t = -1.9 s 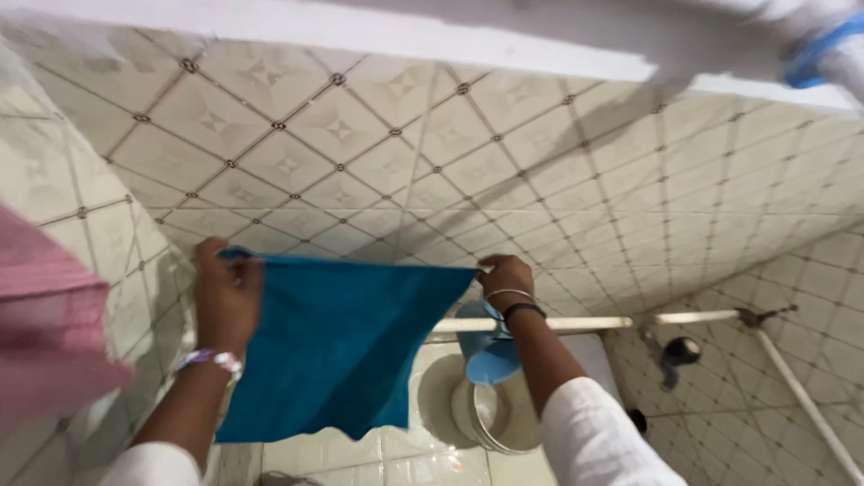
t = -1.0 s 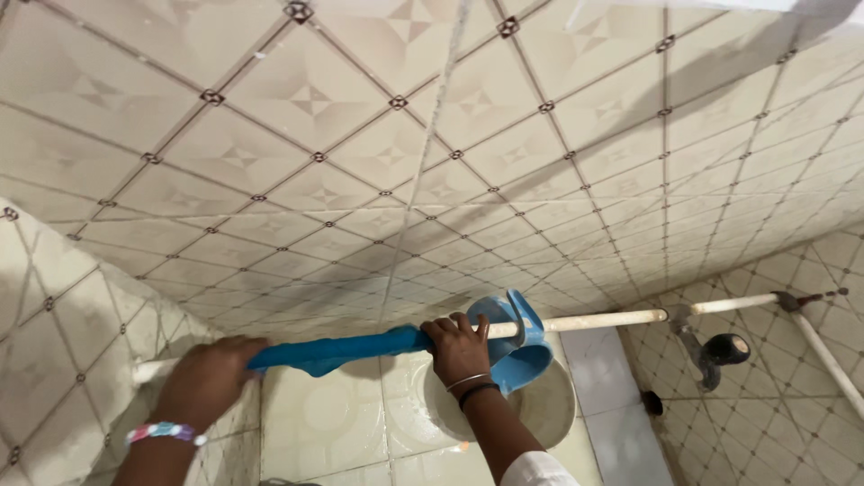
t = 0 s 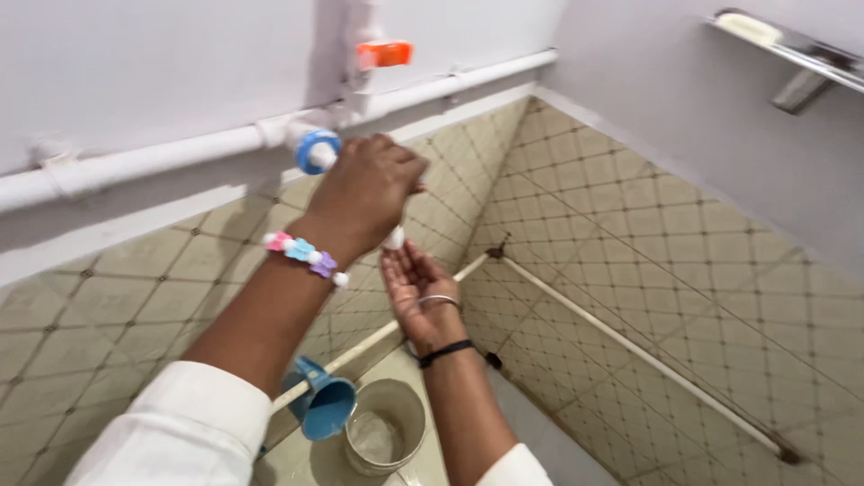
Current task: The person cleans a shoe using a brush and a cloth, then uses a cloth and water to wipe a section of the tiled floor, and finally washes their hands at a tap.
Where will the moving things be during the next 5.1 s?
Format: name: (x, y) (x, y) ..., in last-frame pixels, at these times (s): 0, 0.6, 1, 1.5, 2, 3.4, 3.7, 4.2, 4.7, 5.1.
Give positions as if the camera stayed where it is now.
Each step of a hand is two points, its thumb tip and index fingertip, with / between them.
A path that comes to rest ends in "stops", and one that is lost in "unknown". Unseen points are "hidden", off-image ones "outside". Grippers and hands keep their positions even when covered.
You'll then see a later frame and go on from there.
blue tap handle: (389, 175) (386, 176) (389, 173) (384, 177) (384, 177) (386, 175) (409, 152) hidden hidden hidden
left hand: (424, 188)/(424, 172) (436, 176)/(427, 177) (446, 171)/(436, 167) (365, 178)/(350, 163) (522, 262)/(553, 278) (424, 360)/(410, 355) (492, 339)/(479, 335) (597, 364)/(578, 338) (815, 267)/(784, 237) (596, 317)/(583, 301)
right hand: (425, 254)/(407, 244) (415, 251)/(401, 239) (414, 251)/(402, 237) (400, 251)/(390, 240) (553, 256)/(553, 255) (398, 184)/(410, 189) (529, 253)/(541, 262) (661, 414)/(656, 395) (808, 255)/(790, 259) (714, 364)/(711, 352)

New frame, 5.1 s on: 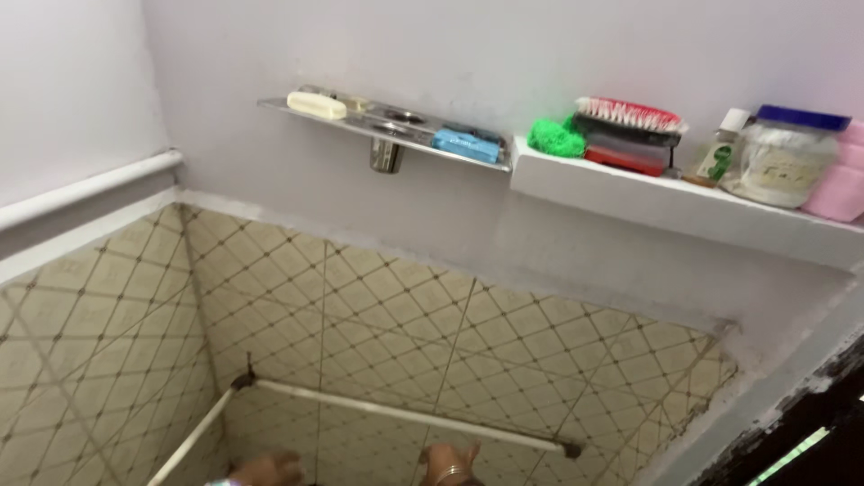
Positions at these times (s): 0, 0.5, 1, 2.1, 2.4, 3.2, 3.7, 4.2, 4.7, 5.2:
left hand: (292, 465)/(284, 445) (375, 395)/(380, 357) outside outside outside (277, 255)/(285, 201) (227, 265)/(227, 214) (273, 251)/(275, 202) (287, 238)/(290, 188) (308, 218)/(304, 169)
right hand: (423, 461)/(425, 442) (424, 356)/(423, 337) outside outside outside (325, 274)/(307, 220) (415, 259)/(410, 206) (323, 258)/(312, 204) (328, 238)/(312, 185) (344, 223)/(334, 172)

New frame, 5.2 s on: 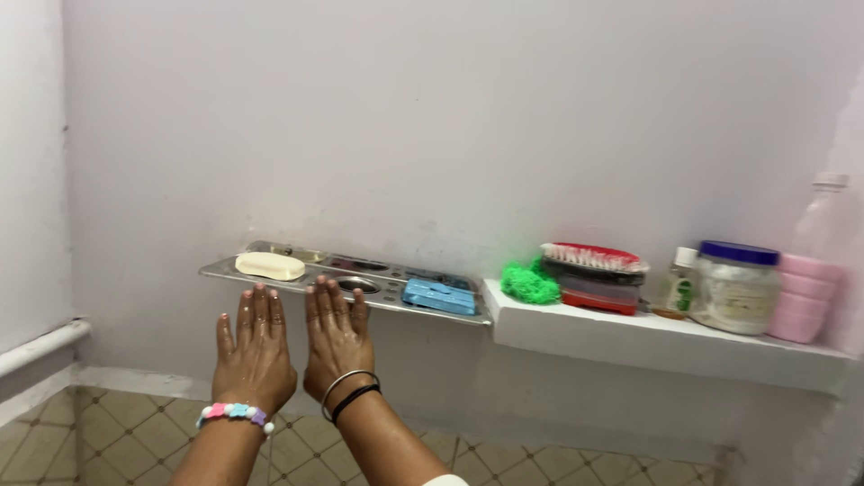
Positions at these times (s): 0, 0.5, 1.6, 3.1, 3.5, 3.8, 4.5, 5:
red, white and black scrub brush: (594, 262) (594, 262) (594, 262) (676, 265) (638, 305) (602, 313) (588, 297) (588, 297)
red soap box with clear lid: (598, 294) (598, 294) (598, 294) (635, 288) (588, 224) (455, 224) (351, 258) (352, 283)
left hand: (274, 352)/(271, 289) (289, 333)/(281, 280) (567, 293)/(566, 290) (604, 304)/(597, 286) (554, 246)/(555, 220) (436, 244)/(435, 207) (336, 274)/(344, 241) (334, 294)/(347, 267)
right hand: (321, 352)/(309, 290) (318, 325)/(318, 273) (621, 300)/(633, 242) (684, 297)/(707, 259) (652, 335)/(667, 292) (618, 337)/(618, 296) (376, 270)/(373, 248) (381, 280)/(372, 275)

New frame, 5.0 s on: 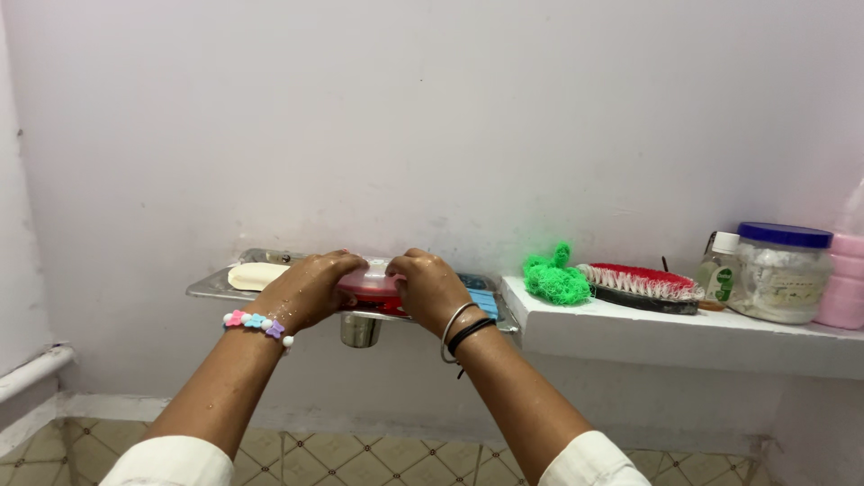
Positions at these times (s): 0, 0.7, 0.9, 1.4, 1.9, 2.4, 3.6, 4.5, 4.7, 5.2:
left hand: (350, 298)/(363, 267) (235, 387)/(222, 306) (244, 364)/(232, 289) (240, 362)/(231, 296) (358, 370)/(362, 311) (477, 391)/(486, 335) (807, 449)/(808, 375) outside/(795, 421) outside/(760, 431) (794, 468)/(800, 380)
right hand: (401, 279)/(391, 274) (280, 407)/(266, 333) (276, 377)/(268, 310) (273, 371)/(279, 306) (372, 381)/(393, 315) (499, 395)/(517, 334) (783, 436)/(846, 364) outside/(805, 419) outside/(797, 432) (847, 460)/outside

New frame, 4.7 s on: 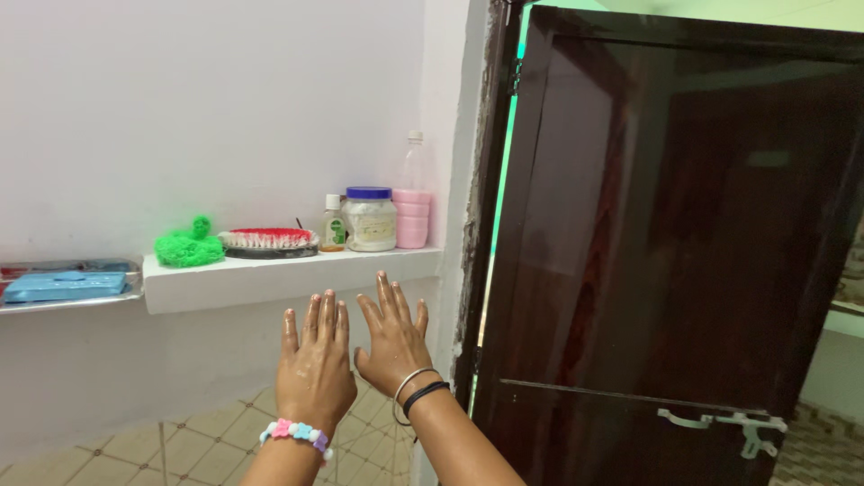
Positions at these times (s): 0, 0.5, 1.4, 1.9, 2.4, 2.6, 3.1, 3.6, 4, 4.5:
left hand: (347, 355)/(338, 303) (359, 318)/(357, 266) (392, 277)/(397, 239) (412, 275)/(412, 240) (415, 267)/(409, 238) (408, 273)/(405, 240) (388, 274)/(391, 240) (359, 287)/(356, 248) (304, 295)/(301, 249) (173, 330)/(157, 266)
right hand: (364, 352)/(364, 297) (390, 305)/(397, 256) (426, 270)/(438, 225) (422, 263)/(430, 227) (413, 265)/(424, 229) (409, 266)/(422, 230) (401, 256)/(413, 222) (372, 275)/(372, 237) (319, 289)/(318, 247) (184, 331)/(205, 264)

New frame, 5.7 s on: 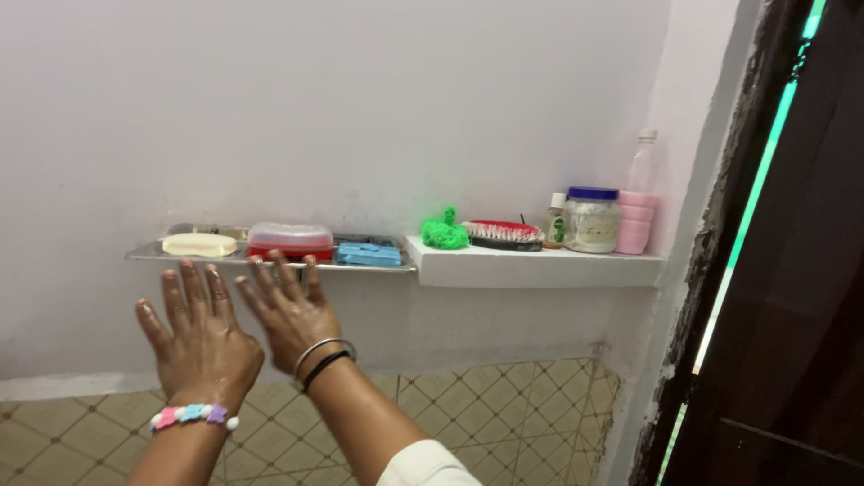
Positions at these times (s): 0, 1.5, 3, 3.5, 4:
left hand: (234, 332)/(210, 271) (534, 312)/(532, 254) (462, 292)/(454, 276) (352, 352)/(340, 323) (348, 318)/(336, 291)
right hand: (274, 327)/(241, 277) (559, 295)/(587, 242) (460, 274)/(458, 269) (437, 426)/(438, 406) (357, 318)/(349, 296)

